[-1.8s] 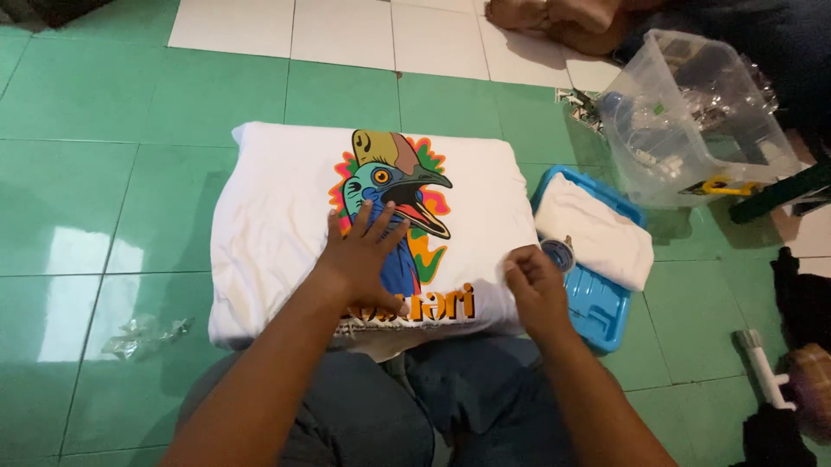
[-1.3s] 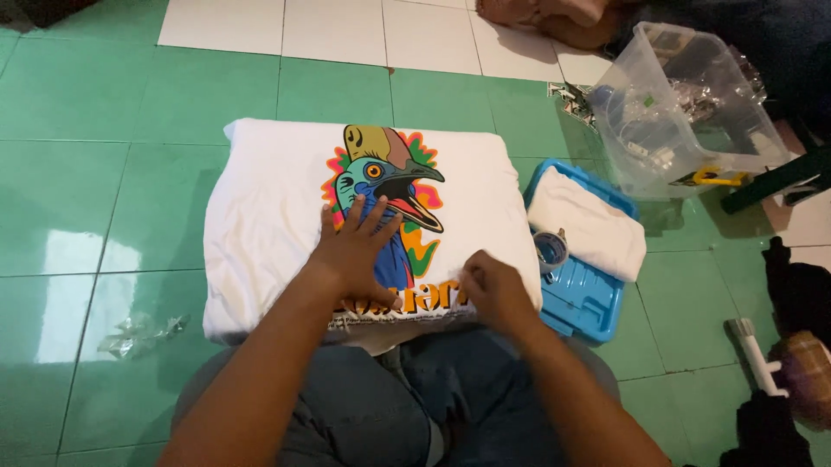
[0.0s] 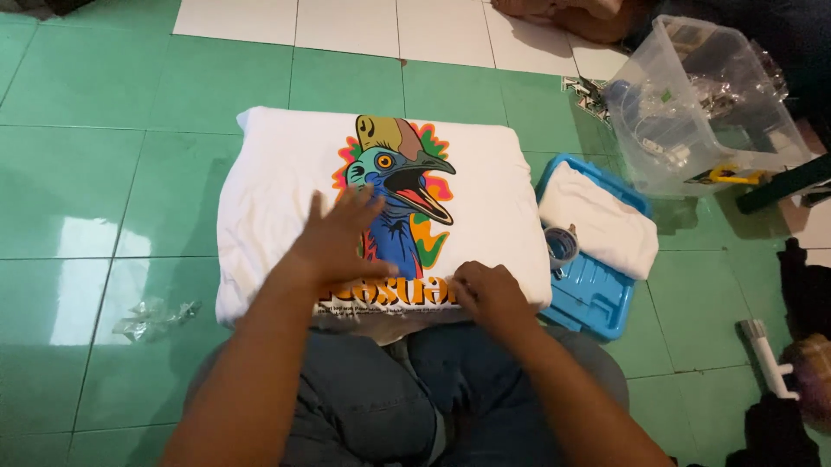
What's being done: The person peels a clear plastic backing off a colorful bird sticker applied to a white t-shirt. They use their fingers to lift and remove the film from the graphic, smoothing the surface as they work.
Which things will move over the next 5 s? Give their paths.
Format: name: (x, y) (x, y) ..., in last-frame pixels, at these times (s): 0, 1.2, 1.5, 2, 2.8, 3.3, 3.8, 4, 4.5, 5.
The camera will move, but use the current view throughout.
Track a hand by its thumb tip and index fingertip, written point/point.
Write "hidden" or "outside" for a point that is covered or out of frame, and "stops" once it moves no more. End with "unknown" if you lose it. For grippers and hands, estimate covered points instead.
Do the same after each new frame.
piece of clear tape: (452, 291) (463, 270) (470, 265) (462, 267) (455, 275) (491, 250) (435, 281) (481, 251) (435, 288) (426, 295)
left hand: (396, 272)/(381, 201) (282, 326)/(318, 247) (382, 290)/(375, 229) (397, 327)/(415, 239) (404, 317)/(411, 236) (408, 318)/(411, 233) (407, 307)/(410, 237) (407, 310)/(411, 237) (423, 294)/(410, 236) (420, 304)/(412, 236)
right hand: (452, 283)/(453, 283) (464, 276)/(464, 273) (473, 266)/(471, 264) (469, 265)/(466, 261) (453, 272)/(455, 270) (488, 252)/(485, 249) (442, 276)/(442, 275) (479, 256)/(475, 253) (439, 287)/(443, 290) (430, 291)/(435, 290)

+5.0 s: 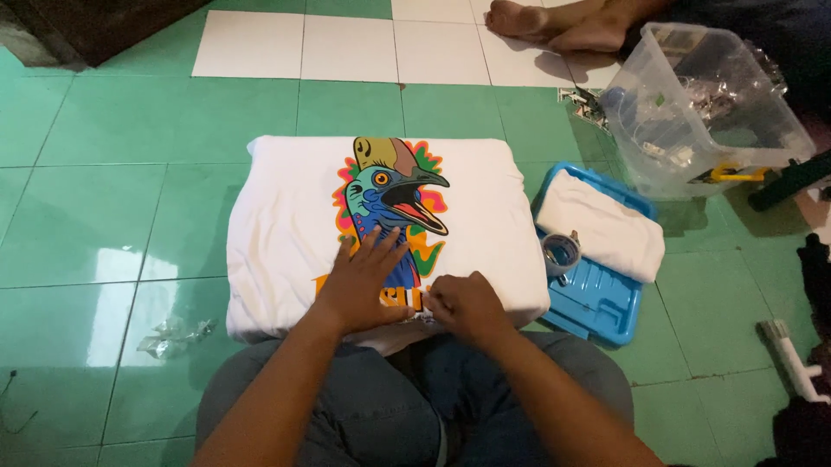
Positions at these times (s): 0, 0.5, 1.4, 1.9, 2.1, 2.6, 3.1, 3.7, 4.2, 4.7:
piece of clear tape: (423, 302) (478, 267) (410, 299) (452, 261) (413, 298) (432, 258) (394, 298) (398, 309) (379, 295) (422, 249)
left hand: (416, 311)/(407, 247) (415, 314)/(407, 247) (402, 324)/(406, 247) (384, 319)/(373, 241) (385, 320)/(374, 241) (377, 312)/(363, 237) (375, 318)/(365, 238) (373, 319)/(363, 240) (370, 319)/(362, 239) (355, 321)/(345, 238)
right hand: (426, 299)/(432, 297) (476, 266)/(475, 266) (411, 289)/(418, 286) (449, 266)/(445, 267) (416, 297)/(421, 296) (433, 266)/(430, 263) (397, 288)/(403, 288) (400, 310)/(407, 310) (382, 291)/(393, 290) (416, 262)/(412, 260)

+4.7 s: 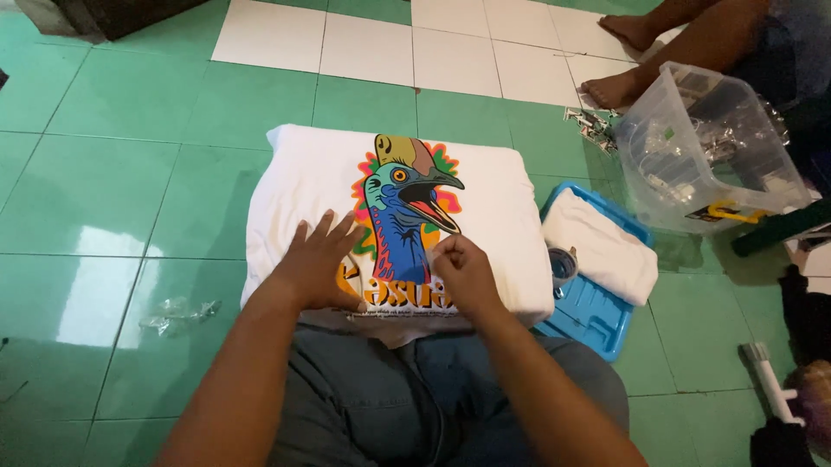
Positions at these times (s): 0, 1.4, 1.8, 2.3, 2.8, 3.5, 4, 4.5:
piece of clear tape: (439, 246) (414, 268) (389, 299) (366, 306) (414, 263) (412, 241) (368, 294) (344, 288)
left hand: (369, 311)/(364, 229) (345, 294)/(339, 228) (333, 293)/(328, 227) (329, 290)/(330, 229) (327, 290)/(331, 229) (326, 291)/(330, 230) (324, 271)/(326, 227) (288, 286)/(249, 253)
right hand: (432, 258)/(428, 256) (411, 274)/(408, 275) (389, 302)/(393, 304) (368, 307)/(368, 304) (411, 266)/(410, 264) (405, 246)/(403, 245) (366, 294)/(371, 293) (349, 293)/(352, 288)

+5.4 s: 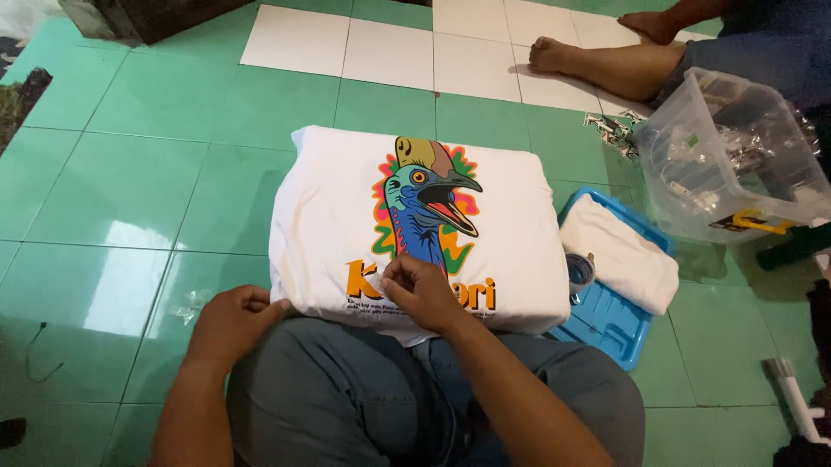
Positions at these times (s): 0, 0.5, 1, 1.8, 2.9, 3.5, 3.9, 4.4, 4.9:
piece of clear tape: (382, 278) (374, 280) (364, 280) (343, 280) (356, 258) (360, 237) (361, 271) (362, 273) (353, 257)
left hand: (284, 305)/(271, 306) (253, 308)/(248, 315) (364, 307)/(362, 240) (344, 302)/(352, 237) (349, 301)/(352, 238) stops
right hand: (385, 284)/(386, 285) (375, 288)/(378, 287) (369, 294)/(374, 290) (345, 291)/(350, 286) (357, 259)/(361, 260) (362, 245)/(359, 245) (364, 268)/(368, 268) (369, 275)/(371, 276) (355, 261)/(361, 262)

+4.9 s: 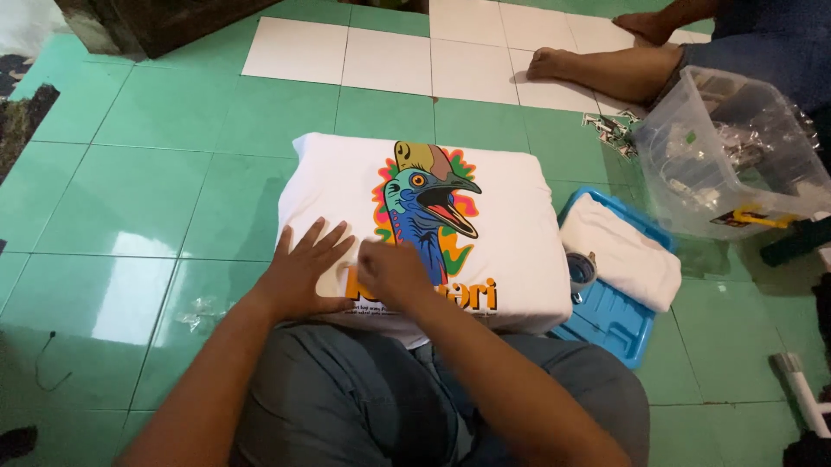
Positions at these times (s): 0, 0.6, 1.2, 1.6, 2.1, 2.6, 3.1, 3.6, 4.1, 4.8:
piece of clear tape: (356, 259) (401, 230) (442, 211) (423, 224) (429, 236) (442, 228) (458, 205) (479, 189) (451, 200) (450, 191)
right hand: (358, 264)/(364, 264) (402, 240)/(405, 242) (442, 210)/(441, 220) (430, 230)/(428, 232) (431, 239)/(431, 240) (440, 234)/(445, 234) (461, 208)/(466, 210) (483, 192)/(482, 190) (459, 198)/(461, 196) (453, 196)/(458, 197)

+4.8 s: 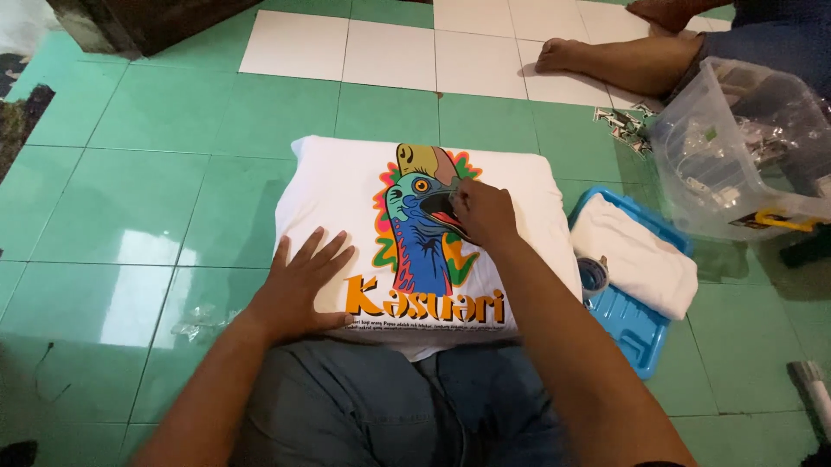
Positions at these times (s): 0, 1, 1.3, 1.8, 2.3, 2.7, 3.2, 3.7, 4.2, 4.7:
piece of clear tape: (454, 196) (467, 153) (417, 184) (514, 156) (500, 237) (475, 272) (442, 276) (416, 262) stops
left hand: (355, 319)/(356, 253) (355, 319)/(355, 253) (353, 320)/(356, 253) (354, 323)/(357, 254) (361, 309)/(356, 250) (469, 300)/(450, 249) (437, 276)/(437, 267) (395, 246)/(407, 254) (402, 253)/(403, 253) (404, 249)/(405, 247)
right hand: (458, 201)/(463, 202) (467, 157)/(468, 162) (420, 183)/(429, 191) (517, 153)/(516, 154) (508, 235)/(490, 224) (480, 269)/(448, 255) (446, 277)/(424, 261) (440, 273)/(433, 274) (430, 288)/(425, 263) (425, 290)/(426, 292)

